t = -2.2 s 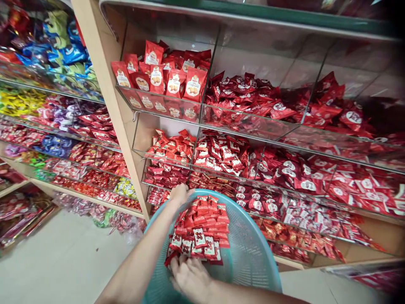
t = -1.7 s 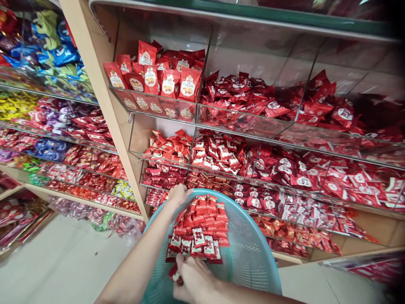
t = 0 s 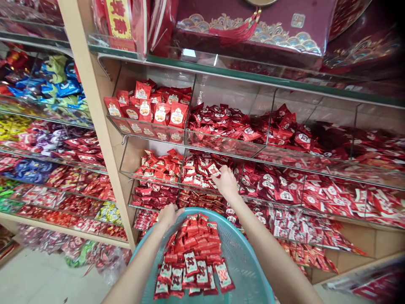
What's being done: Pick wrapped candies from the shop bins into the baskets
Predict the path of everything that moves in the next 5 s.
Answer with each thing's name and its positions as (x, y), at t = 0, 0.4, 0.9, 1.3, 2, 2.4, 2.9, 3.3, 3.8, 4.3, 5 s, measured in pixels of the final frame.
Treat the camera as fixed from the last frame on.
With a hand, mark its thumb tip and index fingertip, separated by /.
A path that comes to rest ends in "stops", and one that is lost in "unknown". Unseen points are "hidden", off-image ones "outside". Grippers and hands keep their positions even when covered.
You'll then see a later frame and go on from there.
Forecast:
teal plastic basket: (202, 272) (204, 276) (203, 279) (203, 280) (203, 278) (203, 276) (203, 275) (203, 275) (203, 274) (202, 276) (201, 279)
red and white wrapped candy: (214, 171) (217, 173) (221, 273) (220, 281) stops
red and white wrapped candy: hidden hidden hidden hidden hidden hidden hidden hidden (221, 184) (202, 200) (195, 220)
right hand: (215, 175)/(219, 170) (219, 178)/(221, 178) (220, 271)/(226, 263) (225, 270)/(222, 268) (219, 201)/(223, 207) (222, 183)/(223, 187) (210, 185)/(218, 185) (221, 178)/(222, 184) (220, 183)/(221, 183) (208, 209)/(206, 202) (199, 219)/(200, 215)

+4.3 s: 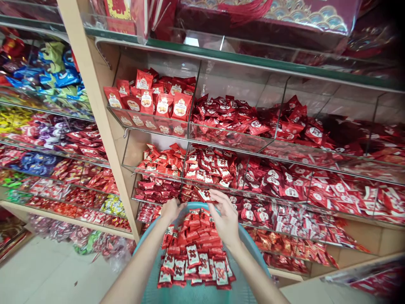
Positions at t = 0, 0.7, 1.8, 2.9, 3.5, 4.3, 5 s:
red and white wrapped candy: (205, 195) (197, 214) (211, 263) stops
red and white wrapped candy: hidden hidden hidden hidden (220, 167) (209, 202) (210, 207)
right hand: (211, 204)/(209, 197) (202, 214)/(203, 209) (214, 249)/(205, 247) (224, 172)/(220, 170) (222, 171)/(220, 162) (212, 212)/(210, 192) (208, 215)/(220, 191)

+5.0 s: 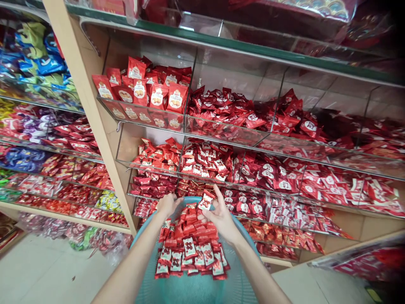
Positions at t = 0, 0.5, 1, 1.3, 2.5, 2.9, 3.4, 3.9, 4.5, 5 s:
red and white wrapped candy: (206, 201) (203, 208) (203, 210) (210, 229) (228, 256) stops
red and white wrapped candy: hidden hidden hidden hidden hidden (217, 164) (218, 164) (214, 162) (213, 162) (221, 231)
right hand: (204, 209)/(216, 185) (201, 213)/(203, 199) (200, 213)/(202, 202) (207, 228)/(206, 223) unknown

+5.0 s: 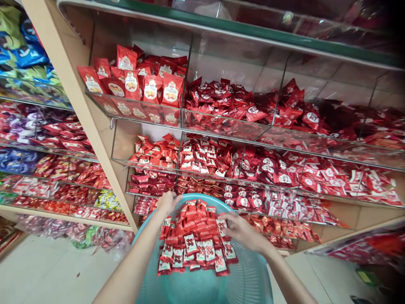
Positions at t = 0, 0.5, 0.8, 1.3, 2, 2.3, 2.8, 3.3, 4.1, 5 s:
red and white wrapped candy: (222, 227) (221, 250) (218, 249) stops
red and white wrapped candy: hidden hidden hidden hidden hidden (221, 173) (219, 174) (190, 211) (193, 205) (187, 211)
right hand: (224, 228)/(217, 220) (226, 253)/(225, 246) (221, 249)/(222, 245) (221, 241)/(227, 248) (233, 170)/(233, 171) (226, 177)/(226, 176) (223, 189)/(216, 184) (197, 219)/(193, 218) (203, 208)/(200, 209) (197, 205)/(197, 209)

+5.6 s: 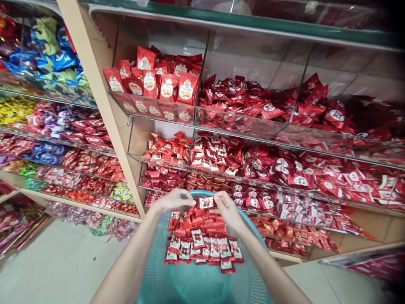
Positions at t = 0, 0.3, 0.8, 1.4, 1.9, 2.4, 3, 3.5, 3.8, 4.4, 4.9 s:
teal plastic basket: (206, 256) (207, 257) (207, 258) (210, 250) (210, 247) (210, 249) (209, 251) (207, 254) stops
red and white wrapped candy: (206, 203) (209, 237) (208, 241) (209, 238) stops
red and white wrapped candy: hidden hidden hidden hidden (222, 153) (224, 155) (207, 192) (205, 200) (191, 227) (185, 240) (186, 237)
right hand: (215, 196)/(214, 200) (206, 221)/(206, 227) (204, 235)/(203, 233) (230, 165)/(227, 163) (223, 163)/(218, 157) (226, 157)/(223, 152) (216, 190)/(216, 191) (205, 206)/(207, 190) (193, 233)/(188, 224) (190, 242)/(185, 239) (185, 245)/(184, 236)

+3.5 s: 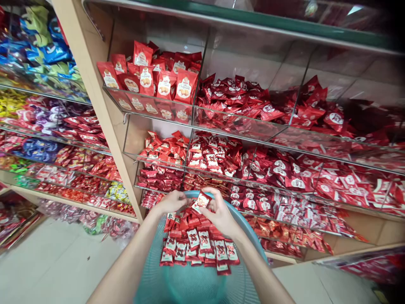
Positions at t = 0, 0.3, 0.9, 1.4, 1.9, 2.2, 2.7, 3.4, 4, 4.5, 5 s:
red and white wrapped candy: (201, 202) (187, 230) (180, 242) (182, 239) (177, 240) (179, 242) (182, 244) stops
red and white wrapped candy: hidden hidden hidden hidden hidden hidden hidden (215, 158) (206, 185) (175, 240) (171, 240)
right hand: (202, 208)/(204, 192) (189, 235)/(184, 225) (186, 243)/(181, 240) (181, 247)/(180, 237) (173, 236)/(175, 230) (175, 225)/(173, 220) (173, 222)/(176, 213) (210, 160)/(217, 157) (206, 196)/(207, 180) (178, 248)/(168, 241) unknown

